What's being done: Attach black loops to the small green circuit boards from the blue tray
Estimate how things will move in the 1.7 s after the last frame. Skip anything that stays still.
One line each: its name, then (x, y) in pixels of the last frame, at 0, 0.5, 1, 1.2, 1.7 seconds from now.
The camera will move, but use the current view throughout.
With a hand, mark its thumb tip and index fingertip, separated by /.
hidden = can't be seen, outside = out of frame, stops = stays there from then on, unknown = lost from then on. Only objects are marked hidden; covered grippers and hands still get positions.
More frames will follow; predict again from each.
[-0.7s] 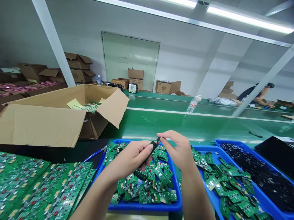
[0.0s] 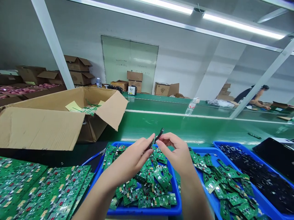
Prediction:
small green circuit board: (152, 144) (153, 144) (144, 137) (143, 137) (149, 140)
black loop strap: (159, 135) (162, 136) (153, 154) (153, 154) (161, 155)
left hand: (152, 149)/(156, 134) (152, 150)/(158, 134) (142, 140)/(150, 129) (140, 140)/(150, 131) (150, 147)/(153, 133)
right hand: (159, 142)/(157, 144) (160, 142)/(158, 144) (164, 140)/(157, 141) (154, 146)/(149, 151) (156, 146)/(157, 157)

